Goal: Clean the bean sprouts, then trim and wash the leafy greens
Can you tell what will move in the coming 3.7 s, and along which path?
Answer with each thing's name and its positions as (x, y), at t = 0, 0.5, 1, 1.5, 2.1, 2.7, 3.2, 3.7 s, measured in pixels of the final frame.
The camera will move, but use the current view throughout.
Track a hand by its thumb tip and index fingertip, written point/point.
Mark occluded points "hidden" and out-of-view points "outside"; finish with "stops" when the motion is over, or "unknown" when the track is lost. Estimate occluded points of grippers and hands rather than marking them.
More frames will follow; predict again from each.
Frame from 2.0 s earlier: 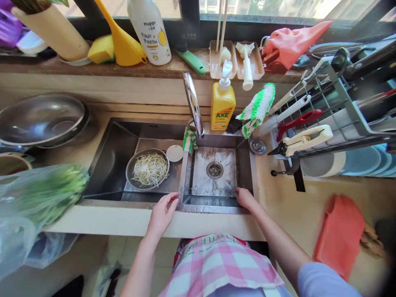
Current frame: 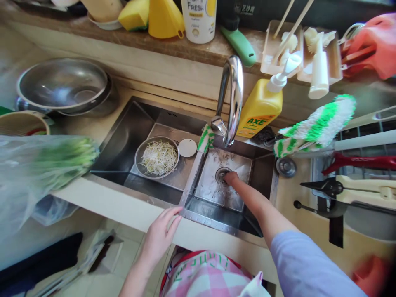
left hand: (179, 217)/(183, 210) (184, 217)/(187, 210) (189, 218)/(192, 212) (208, 210)/(212, 206) (232, 212)/(228, 216) (226, 208)/(223, 208) (219, 210)/(215, 210) (215, 201)/(215, 203)

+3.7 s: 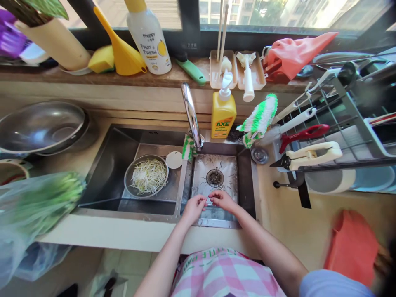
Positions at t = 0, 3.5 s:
left hand: (207, 200)/(207, 202) (179, 227)/(182, 221)
right hand: (210, 199)/(208, 197) (201, 184)/(196, 178)

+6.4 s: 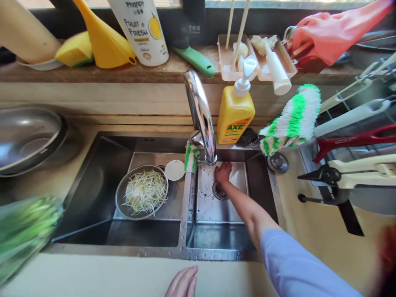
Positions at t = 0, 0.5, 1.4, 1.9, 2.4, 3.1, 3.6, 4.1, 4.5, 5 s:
right hand: (217, 171)/(220, 166) (208, 195)/(203, 188) (218, 199)/(217, 201) unknown

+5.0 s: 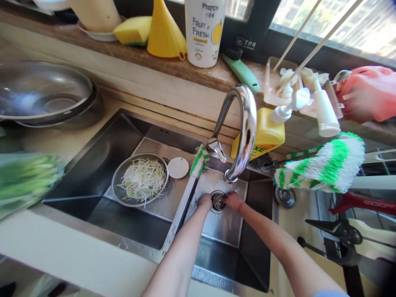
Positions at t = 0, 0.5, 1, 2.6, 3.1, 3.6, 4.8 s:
round metal sink strainer: (217, 201) (219, 200) (222, 208) outside (75, 218) hidden (72, 224)
left hand: (213, 200)/(212, 201) (216, 201)/(214, 197) (216, 207)/(217, 203) outside unknown
right hand: (226, 201)/(225, 202) (228, 202)/(225, 203) (234, 212)/(230, 210) outside (84, 212)/(83, 216) unknown

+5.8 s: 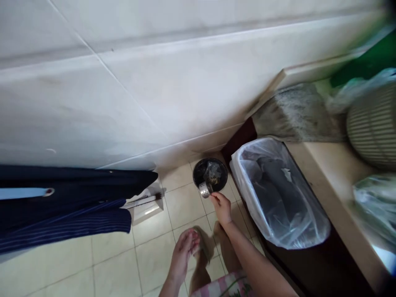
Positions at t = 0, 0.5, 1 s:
round metal sink strainer: (205, 190) (217, 179) (219, 189)
right hand: (210, 196)/(211, 195) (220, 185)/(222, 186) (222, 187)/(224, 190)

